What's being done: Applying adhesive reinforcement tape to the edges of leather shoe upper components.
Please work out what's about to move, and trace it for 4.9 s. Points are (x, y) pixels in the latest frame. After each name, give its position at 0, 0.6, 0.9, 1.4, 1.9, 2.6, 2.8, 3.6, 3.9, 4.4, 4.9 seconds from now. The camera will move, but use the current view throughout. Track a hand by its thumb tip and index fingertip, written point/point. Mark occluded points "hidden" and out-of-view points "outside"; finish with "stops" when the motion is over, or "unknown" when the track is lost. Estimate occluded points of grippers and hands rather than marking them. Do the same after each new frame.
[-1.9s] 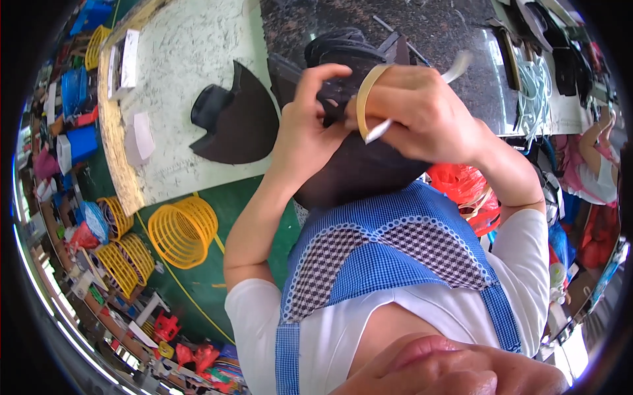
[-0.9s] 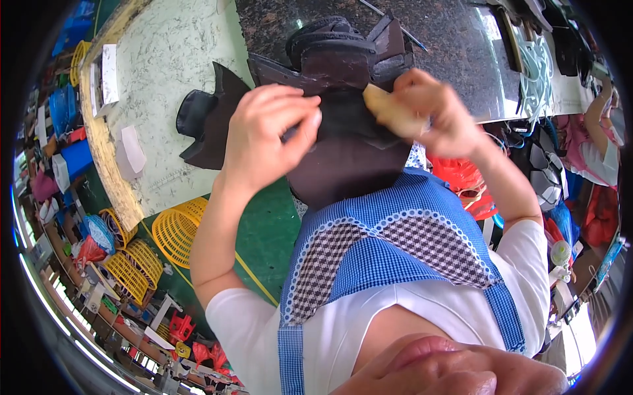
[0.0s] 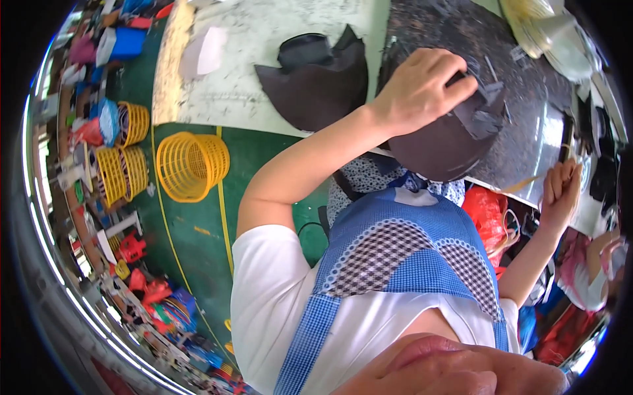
dark brown leather shoe upper: (443, 128) (432, 158) (430, 165) (424, 165) (427, 171) (432, 166) (419, 164) (419, 166) (420, 164) (350, 107) (322, 86)
dark brown leather shoe upper: hidden (458, 94) (458, 94) (458, 94) (458, 94) (458, 94) (458, 94) (458, 94) (458, 94) (458, 94) (457, 155)
white tape strip with tan backing: (529, 182) (499, 144) (435, 128) (447, 125) (547, 115) (505, 112) (484, 165) (484, 171) (503, 138) (555, 171) (538, 185)
left hand: (453, 95)/(471, 88) (436, 129)/(442, 102) (426, 134)/(437, 79) (421, 132)/(425, 108) (411, 152)/(415, 128) (436, 121)/(441, 104) (410, 126)/(432, 109) (398, 137)/(415, 116) (422, 109)/(424, 102) (321, 74)/(315, 57) (427, 136)/(441, 132)
right hand: (578, 164)/(566, 176) (507, 134)/(498, 134) (440, 135)/(435, 125) (451, 136)/(467, 117) (558, 117)/(531, 135) (465, 122)/(470, 110) (449, 152)/(453, 132) (456, 164)/(457, 146) (479, 146)/(468, 134) (557, 164)/(546, 168) (559, 178)/(547, 183)

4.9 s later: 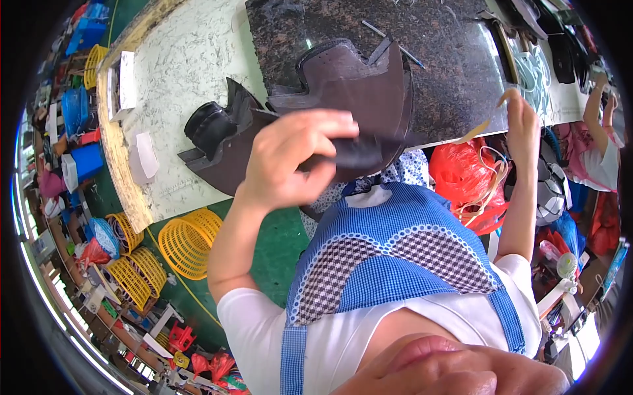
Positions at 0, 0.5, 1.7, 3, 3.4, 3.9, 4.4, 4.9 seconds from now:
dark brown leather shoe upper: (356, 153) (364, 158) (360, 166) (377, 152) (364, 162) (355, 162) stops
white tape strip with tan backing: (494, 111) (428, 100) (362, 84) (389, 74) (385, 95) (397, 110) (377, 119) (388, 128)
left hand: (331, 144)/(335, 136) (356, 126)/(344, 92) (346, 143)/(342, 127) (371, 124)/(357, 101) (346, 121)/(348, 98) (318, 137)/(338, 107) (324, 139)/(338, 114) (307, 155)/(315, 129)
right hand: (513, 91)/(504, 102) (430, 98)/(425, 109) (384, 106)/(386, 98) (373, 101)/(375, 91) (373, 104)/(376, 95) (375, 139)/(361, 107) (379, 140)/(359, 120) (391, 145)/(370, 124)

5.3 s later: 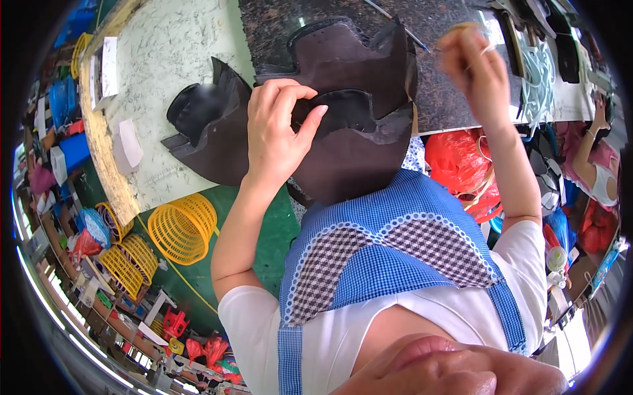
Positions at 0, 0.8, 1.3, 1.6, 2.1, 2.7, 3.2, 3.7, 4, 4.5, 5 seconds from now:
dark brown leather shoe upper: (348, 150) (222, 125) stops
dark brown leather shoe upper: (346, 67) (374, 92) (363, 152) (368, 153) (355, 150) (357, 154) (359, 154) (365, 157) (362, 152) (364, 149) (344, 140)
white tape strip with tan backing: (460, 35) (521, 104) (385, 121) (377, 117) (368, 96) (377, 94) hidden hidden hidden hidden hidden
left hand: (322, 112)/(311, 98) (336, 119)/(345, 120) (355, 108)/(336, 46) (351, 117)/(337, 52) (333, 116)/(323, 78) (352, 114)/(343, 98) (351, 109)/(343, 102) (369, 130)/(362, 102) (339, 129)/(335, 103) (339, 114)/(338, 92) (311, 112)/(309, 89)
right hand: (451, 51)/(432, 46) (533, 90)/(531, 110) (384, 116)/(378, 107) (363, 112)/(363, 100) (384, 100)/(392, 95) (398, 99)/(412, 88) (440, 121)/(451, 110) (419, 53)/(421, 50) (457, 56)/(430, 58) (409, 91)/(407, 83) (530, 140)/(525, 137)

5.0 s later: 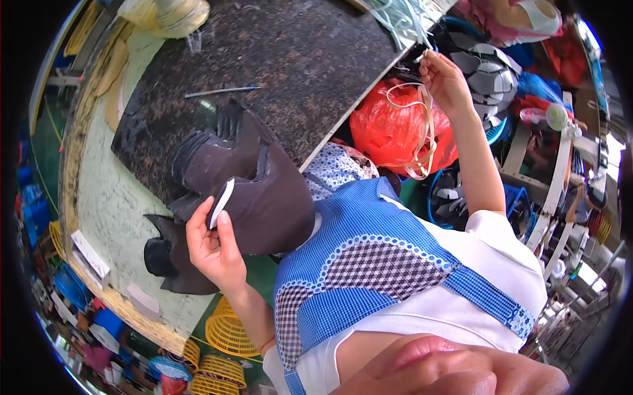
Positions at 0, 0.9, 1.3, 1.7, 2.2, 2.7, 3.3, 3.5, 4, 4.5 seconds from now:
dark brown leather shoe upper: (265, 209) (261, 212) (262, 212) (264, 213) (266, 212) (292, 195) (280, 206) (279, 206) (284, 205) (276, 209)
left hand: (222, 215)/(207, 200) (214, 217)/(198, 202) (215, 220)/(199, 205) (217, 222)/(200, 208) (224, 221)/(206, 207) (276, 222)/(286, 221) (245, 198)/(226, 178) (231, 206)/(223, 185) (254, 223)/(243, 202) (222, 196)/(212, 190)
right hand: (430, 54)/(423, 55) (403, 111)/(405, 106) (394, 121)/(395, 116) (393, 113)/(395, 110) (401, 100)/(398, 78) (282, 133)/(280, 153) (251, 179)/(213, 173) (284, 174)/(243, 178) (290, 175)/(259, 169) (267, 127)/(254, 118)

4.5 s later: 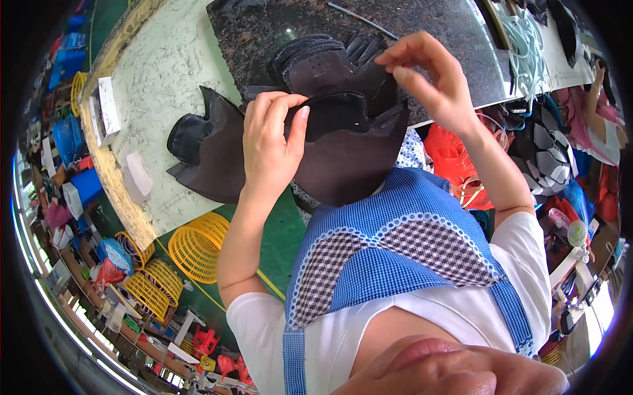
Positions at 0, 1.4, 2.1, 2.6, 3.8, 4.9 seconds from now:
dark brown leather shoe upper: (344, 153) (225, 150) (217, 147) stops
dark brown leather shoe upper: (331, 79) (331, 79) (331, 79) (331, 79) (331, 79) (358, 153)
long tangled tape strip with tan backing: (471, 190) (471, 190) (548, 187) (577, 219) (514, 163) (495, 147)
left hand: (307, 109)/(301, 98) (168, 150)/(157, 143) (271, 73)/(276, 51) (539, 146)/(532, 53) (400, 163)/(413, 167) (327, 141)/(323, 116)
right hand: (399, 78)/(393, 62) (573, 103)/(539, 118) (588, 175)/(583, 177) (613, 181)/(604, 181) (564, 163)/(552, 125) (511, 90)/(519, 111)

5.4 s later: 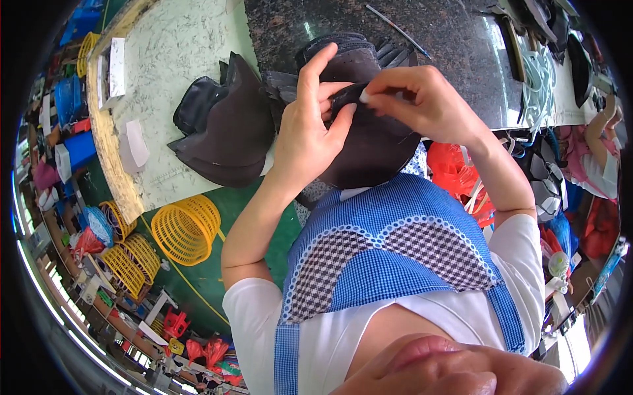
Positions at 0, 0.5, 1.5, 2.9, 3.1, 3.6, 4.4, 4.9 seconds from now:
dark brown leather shoe upper: (366, 146) (365, 145) (360, 147) (379, 146) (377, 151) (361, 161) (349, 161) (306, 128)
long tangled tape strip with tan backing: (370, 97) (371, 112) (365, 97) (348, 64) (356, 98) (385, 134) (380, 151) (486, 129)
left hand: (353, 110)/(332, 50) (368, 121)/(367, 106) (324, 115)/(314, 78) (361, 138)/(365, 138) (375, 127)/(364, 90) (328, 125)/(348, 97) (301, 127)/(317, 113) (254, 121)/(242, 109)
right hand: (378, 105)/(373, 97) (387, 118)/(380, 108) (380, 101)/(389, 86) (363, 112)/(358, 100) (365, 117)/(365, 101) (393, 129)/(375, 104) (405, 146)/(386, 125) (525, 79)/(494, 81)

